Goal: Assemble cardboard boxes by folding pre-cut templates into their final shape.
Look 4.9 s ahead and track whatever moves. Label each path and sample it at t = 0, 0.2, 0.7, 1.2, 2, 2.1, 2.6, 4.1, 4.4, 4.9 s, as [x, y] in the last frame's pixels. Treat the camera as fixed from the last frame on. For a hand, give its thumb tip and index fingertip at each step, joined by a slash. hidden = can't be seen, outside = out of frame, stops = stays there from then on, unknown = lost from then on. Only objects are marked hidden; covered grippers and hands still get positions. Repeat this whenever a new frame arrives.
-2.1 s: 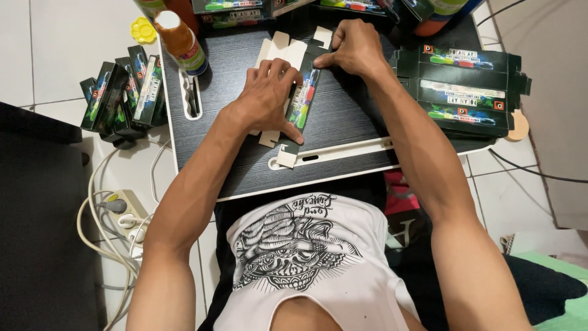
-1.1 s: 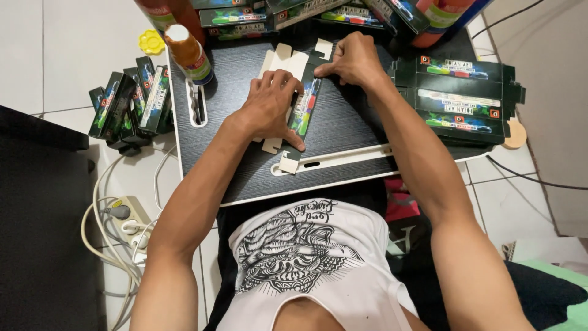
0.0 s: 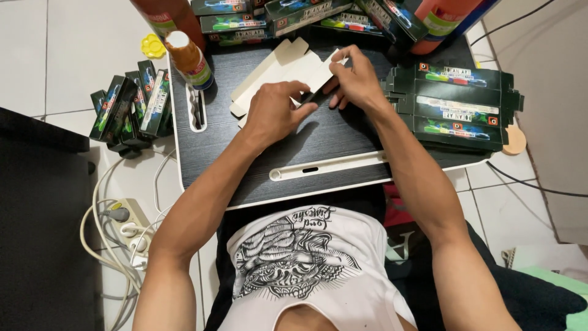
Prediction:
dark green printed cardboard box template with white inside: [283, 90] [282, 91] [284, 104] [308, 91] [288, 102] [288, 105] [281, 106] [289, 108] [284, 105] [293, 112]
left hand: [314, 107]/[310, 91] [311, 107]/[305, 104] [310, 109]/[308, 107] [303, 92]/[303, 81] [327, 135]/[308, 115] [326, 138]/[311, 125] [319, 120]/[307, 126] [300, 163]/[285, 119] [324, 139]/[300, 115] [308, 122]/[303, 97]
right hand: [332, 66]/[334, 64] [332, 64]/[335, 67] [329, 54]/[334, 66] [356, 54]/[336, 47] [324, 93]/[340, 76] [325, 94]/[340, 81] [325, 106]/[331, 98] [331, 104]/[328, 81] [332, 110]/[333, 99] [316, 95]/[329, 70]

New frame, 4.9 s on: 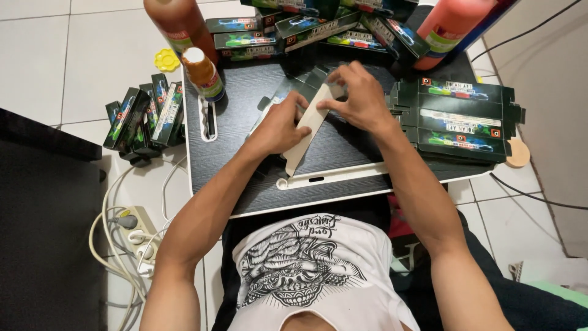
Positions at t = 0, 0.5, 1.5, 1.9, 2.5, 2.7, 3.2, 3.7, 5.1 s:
dark green printed cardboard box template with white inside: [296, 121] [299, 123] [301, 126] [302, 121] [300, 120] [300, 121] [305, 128] [308, 122] [290, 145]
left hand: [310, 131]/[306, 107] [314, 132]/[304, 117] [307, 166]/[301, 117] [307, 166]/[304, 116] [323, 134]/[303, 105] [323, 129]/[303, 104] [330, 120]/[306, 114] [334, 134]/[308, 112] [304, 135]/[290, 120]
right hand: [318, 106]/[330, 82] [328, 89]/[342, 82] [327, 97]/[352, 94] [329, 96]/[346, 92] [326, 93]/[340, 92] [325, 92]/[339, 89] [329, 101]/[342, 98] [327, 98]/[341, 98] [303, 125]/[306, 117]

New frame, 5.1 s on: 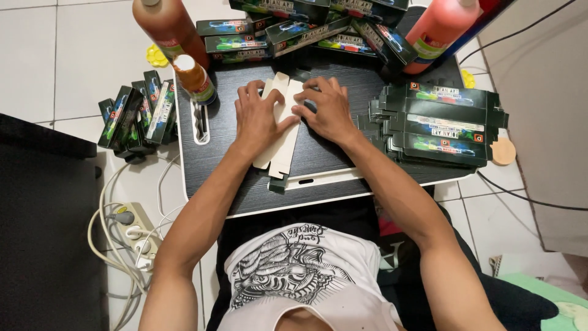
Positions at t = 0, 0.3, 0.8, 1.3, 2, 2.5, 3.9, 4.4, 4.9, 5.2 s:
dark green printed cardboard box template with white inside: [280, 129] [281, 130] [281, 126] [279, 123] [315, 120] [323, 116] [298, 115] [291, 107] stops
left hand: [294, 119]/[280, 104] [300, 131]/[278, 104] [293, 167]/[280, 107] [291, 119]/[268, 76] [252, 107]/[280, 88] [282, 127]/[299, 97] [299, 141]/[297, 138] [299, 128]/[280, 106] [282, 145]/[257, 126] [282, 148]/[260, 117]
right hand: [293, 109]/[296, 101] [295, 109]/[310, 89] [298, 91]/[315, 86] [297, 82]/[313, 82] [333, 82]/[330, 69] [323, 84]/[314, 58] [325, 127]/[327, 133] [304, 117]/[310, 101] [322, 112]/[330, 84] [331, 110]/[335, 84]

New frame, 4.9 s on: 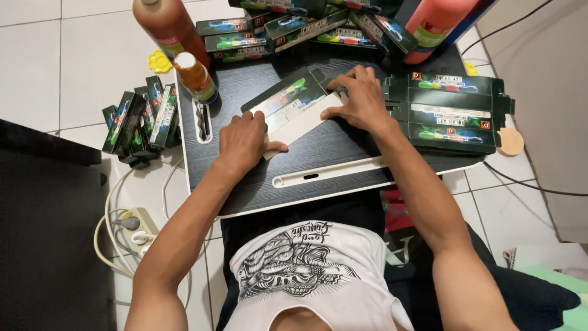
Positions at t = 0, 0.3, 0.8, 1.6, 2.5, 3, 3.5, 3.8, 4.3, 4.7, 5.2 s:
dark green printed cardboard box template with white inside: [294, 112] [296, 112] [296, 116] [316, 129] [312, 128] [312, 131] [311, 136] [308, 139] [312, 140] stops
left hand: [285, 151]/[259, 133] [285, 154]/[262, 124] [310, 139]/[299, 113] [280, 95]/[276, 78] [279, 94]/[275, 88] [275, 91]/[273, 88] [281, 98]/[284, 81] [282, 98]/[286, 88] [296, 125]/[289, 102] [300, 126]/[288, 104] [304, 128]/[284, 99]
right hand: [323, 116]/[330, 89] [332, 115]/[335, 88] [337, 103]/[335, 83] [314, 101]/[324, 72] [310, 90]/[319, 81] [311, 95]/[321, 86] [307, 97]/[316, 88] [309, 94]/[316, 77] [308, 99]/[296, 98] [305, 99]/[296, 100] [310, 92]/[302, 80]

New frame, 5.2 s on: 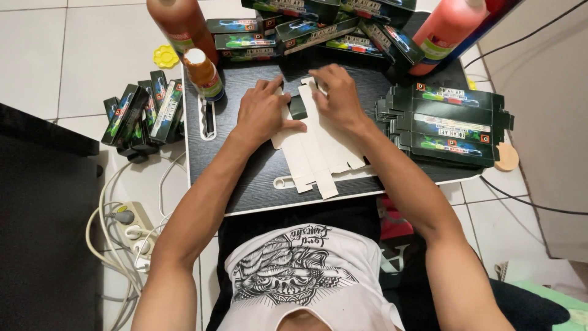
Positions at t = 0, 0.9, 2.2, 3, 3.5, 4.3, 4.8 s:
left hand: [308, 129]/[289, 99] [281, 93]/[275, 82] [296, 97]/[292, 99] [292, 102]/[291, 97] [277, 91]/[279, 84] [272, 81]/[275, 79] [281, 80]/[278, 72]
right hand: [315, 93]/[308, 81] [312, 100]/[306, 98] [316, 103]/[314, 85] [312, 103]/[309, 87] [309, 106]/[303, 102] [307, 104]/[299, 92] [299, 106]/[308, 61]

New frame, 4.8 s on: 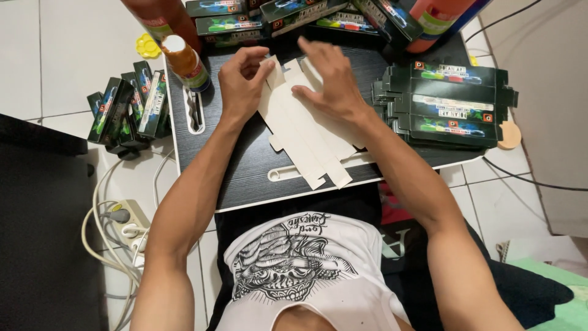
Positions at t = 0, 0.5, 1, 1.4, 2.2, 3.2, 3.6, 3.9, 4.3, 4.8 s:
dark green printed cardboard box template with white inside: [311, 124] [312, 82] [317, 86] [305, 141] [297, 126] [300, 132] [299, 131] stops
left hand: [272, 61]/[268, 51] [272, 63]/[267, 48] [267, 73]/[270, 72] [280, 93]/[280, 75] [279, 82]/[267, 47] [294, 93]/[289, 91] [283, 92]/[266, 58] [275, 81]/[266, 47] [283, 88]/[290, 82] [285, 92]/[293, 89]
right hand: [292, 88]/[300, 38] [344, 49]/[355, 40] [444, 13]/[365, 29] [330, 101]/[320, 89] [325, 106]/[320, 91] [310, 89]/[299, 83] [301, 92]/[302, 79] [300, 90]/[306, 79] [305, 88]/[309, 74] [305, 88]/[291, 74]

